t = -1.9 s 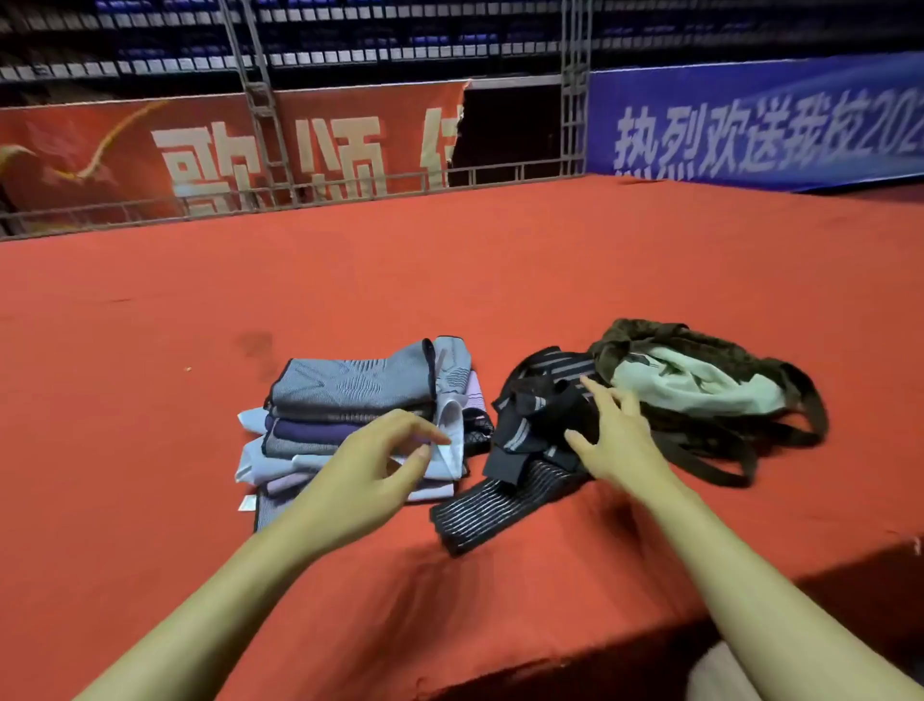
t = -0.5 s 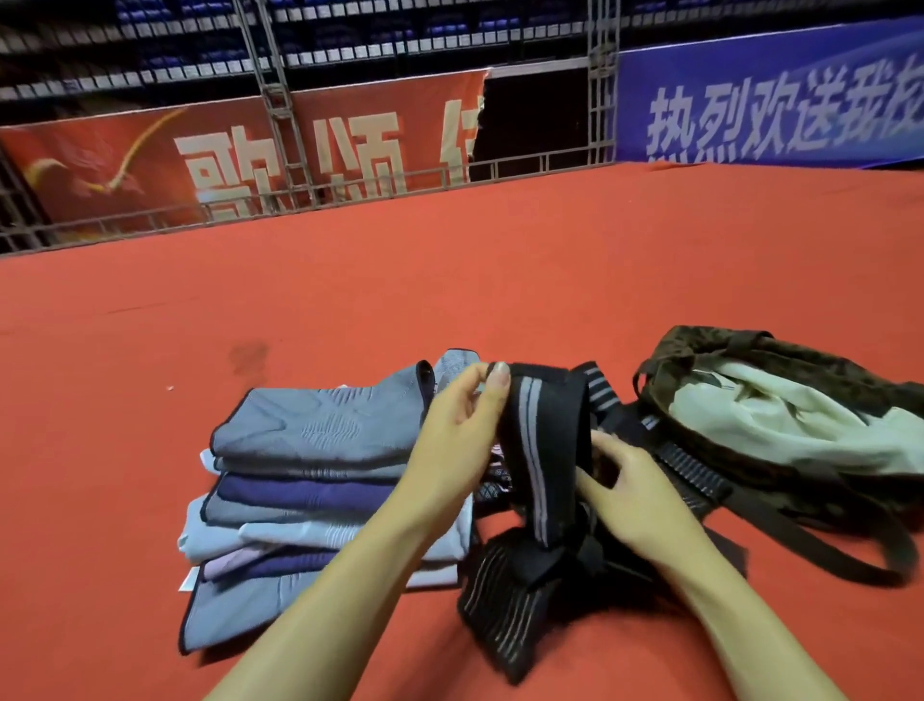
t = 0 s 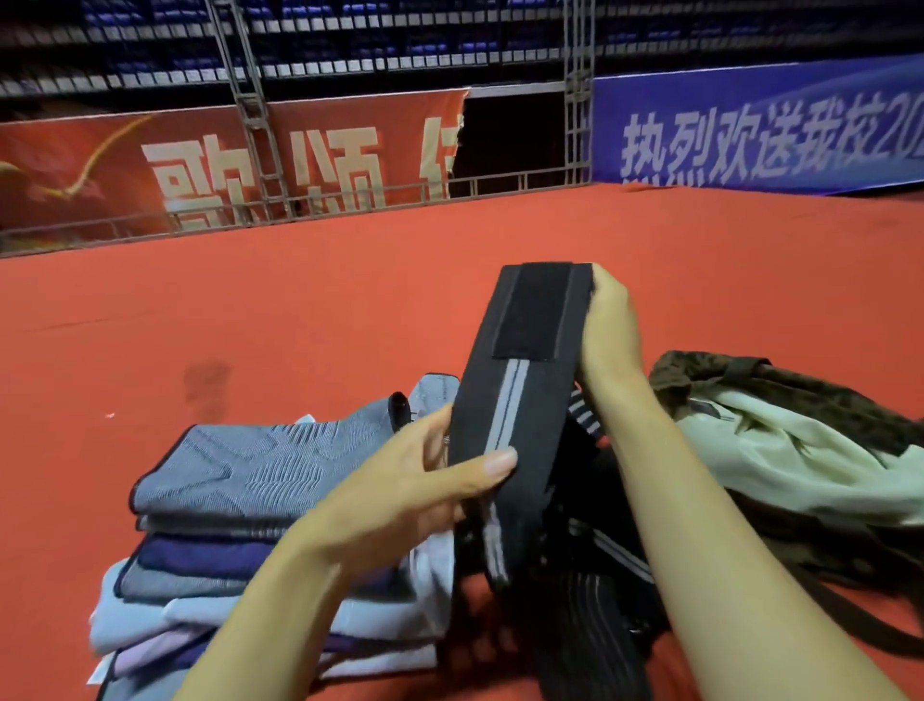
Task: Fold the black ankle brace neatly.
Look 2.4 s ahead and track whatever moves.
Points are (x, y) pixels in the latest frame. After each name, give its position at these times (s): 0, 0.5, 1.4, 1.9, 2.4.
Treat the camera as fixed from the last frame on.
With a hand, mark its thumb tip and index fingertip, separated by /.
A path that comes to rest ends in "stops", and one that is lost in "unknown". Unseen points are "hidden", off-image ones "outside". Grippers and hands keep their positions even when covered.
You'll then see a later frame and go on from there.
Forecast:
black ankle brace with double grey stripe: (476, 415) (422, 342) (376, 360) (344, 357) (311, 355)

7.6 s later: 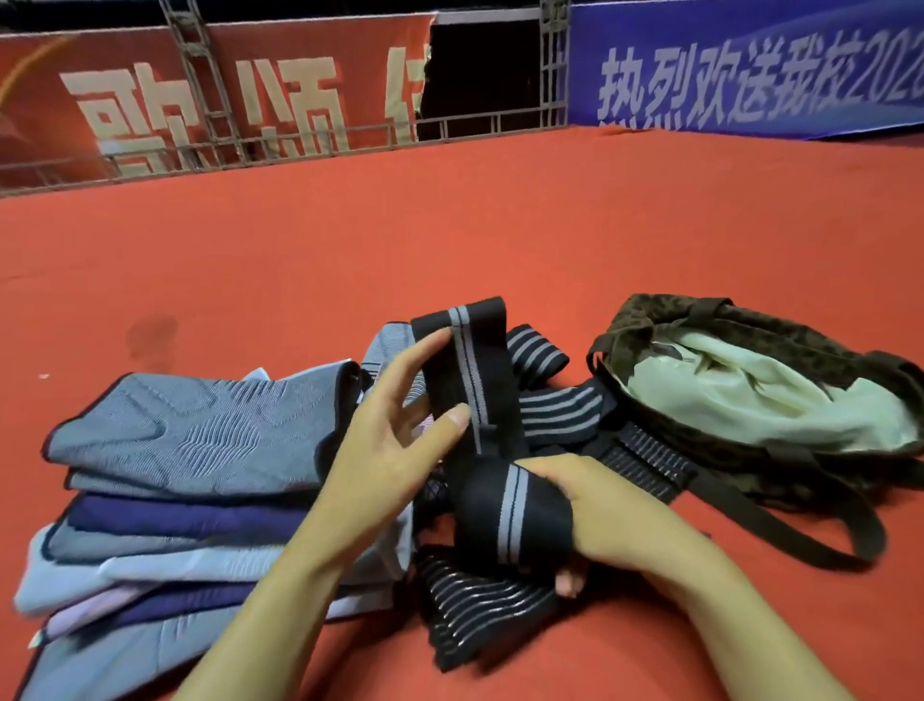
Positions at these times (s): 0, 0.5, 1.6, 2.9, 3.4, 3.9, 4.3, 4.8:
black ankle brace with double grey stripe: (488, 434) (481, 471) (536, 451) (571, 523) (524, 480) (479, 439) (502, 415) (529, 442)
left hand: (471, 413)/(458, 340) (485, 449)/(418, 349) (488, 467)/(503, 363) (545, 443)/(575, 455) unknown
right hand: (528, 518)/(504, 520) (526, 450)/(486, 479) (532, 446)/(521, 449) unknown

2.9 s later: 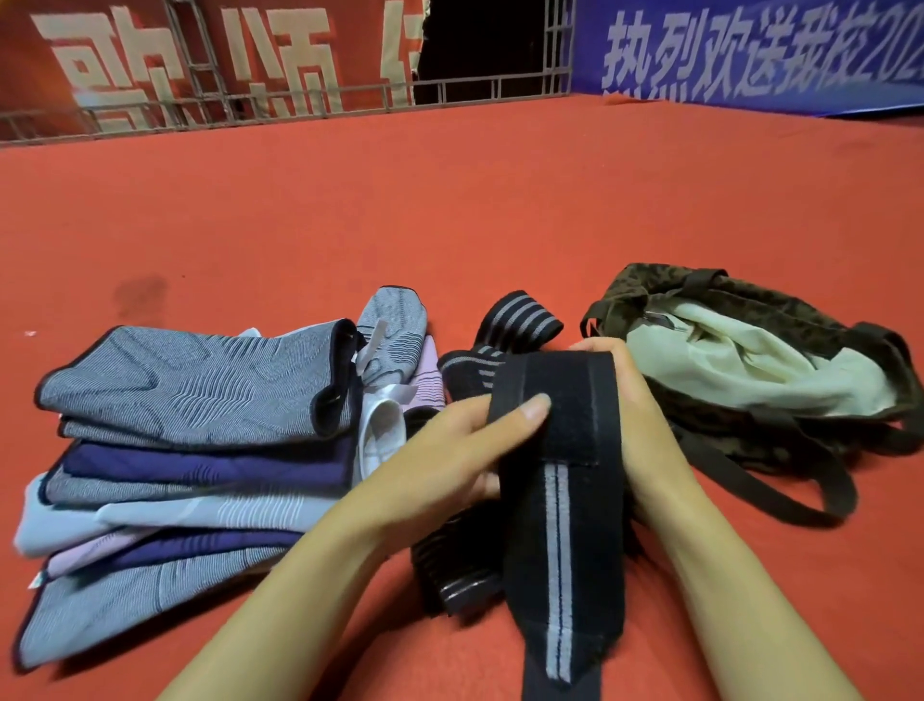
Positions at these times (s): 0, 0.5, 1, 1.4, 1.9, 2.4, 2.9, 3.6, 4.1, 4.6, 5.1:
black ankle brace with double grey stripe: (560, 477) (515, 436) (471, 396) (494, 373) (521, 401) (548, 427) (536, 411) (520, 432) (505, 449) (532, 447) (536, 461)

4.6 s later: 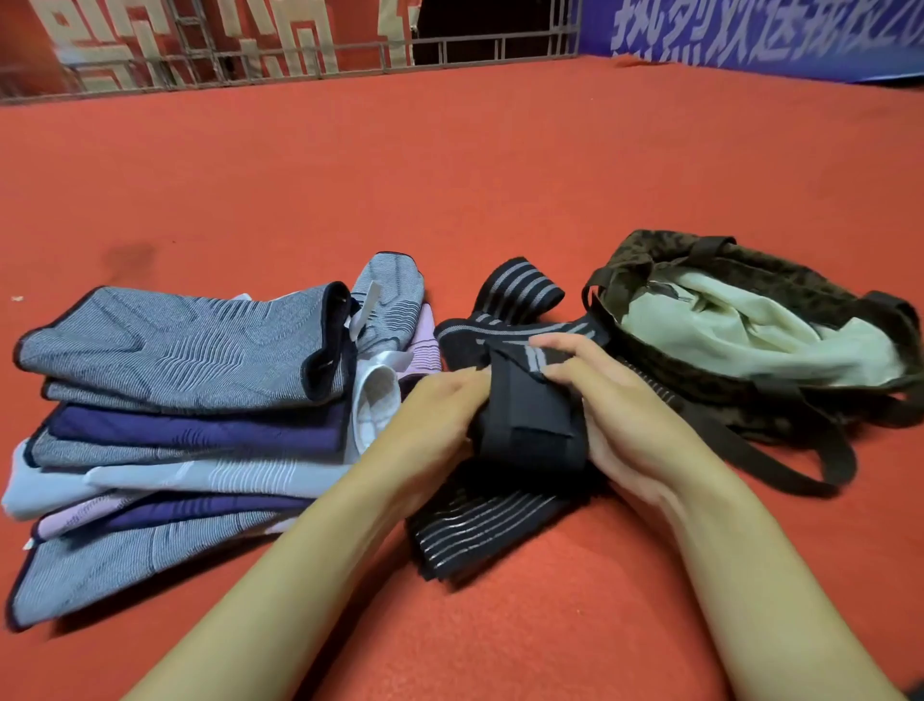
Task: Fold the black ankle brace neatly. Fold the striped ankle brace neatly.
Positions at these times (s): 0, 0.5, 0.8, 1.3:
black ankle brace with double grey stripe: (531, 412) (535, 427) (626, 417) (640, 390)
black and grey multi-striped ankle brace: (513, 315) (513, 315) (513, 315) (490, 328)
left hand: (506, 378)/(536, 390) (523, 342)/(522, 375) (493, 385)/(498, 399) (375, 322)/(392, 339)
right hand: (538, 364)/(522, 346) (518, 375)/(519, 358) (591, 372)/(597, 358) (521, 396)/(505, 367)

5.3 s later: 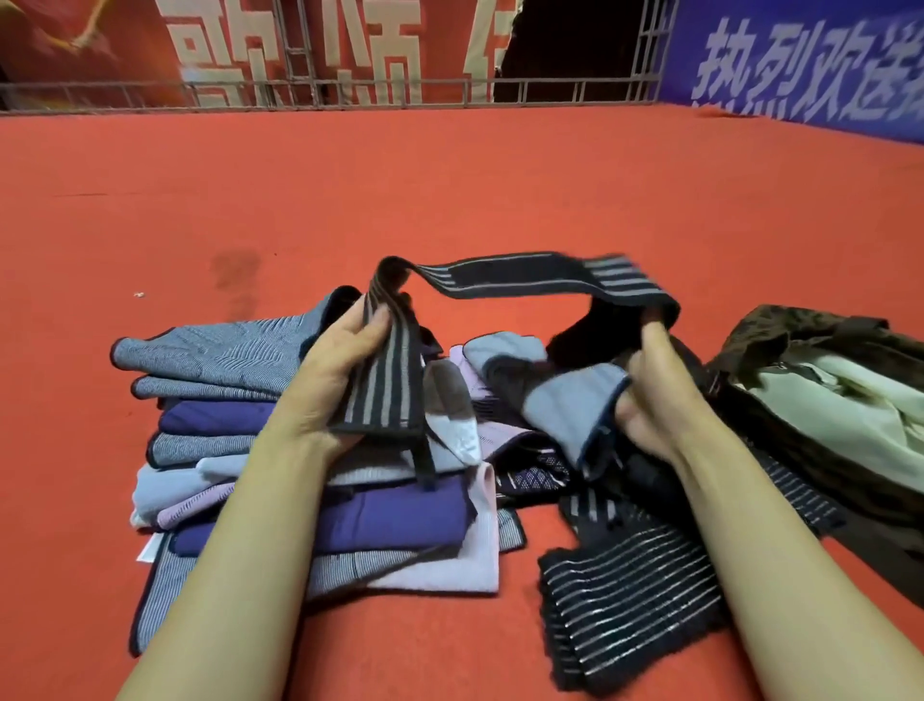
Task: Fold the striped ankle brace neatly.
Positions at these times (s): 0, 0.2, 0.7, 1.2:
black and grey multi-striped ankle brace: (505, 275) (472, 360) (503, 356) (540, 373)
small grey-blue knit support sleeve: (556, 393) (557, 426) (543, 414) (576, 439)
left hand: (393, 311)/(415, 304) (381, 397)/(407, 389) (467, 360)/(491, 352) (484, 391)/(510, 397)
right hand: (639, 296)/(574, 332) (591, 319)/(549, 374) (534, 356)/(545, 378) (608, 332)/(606, 334)

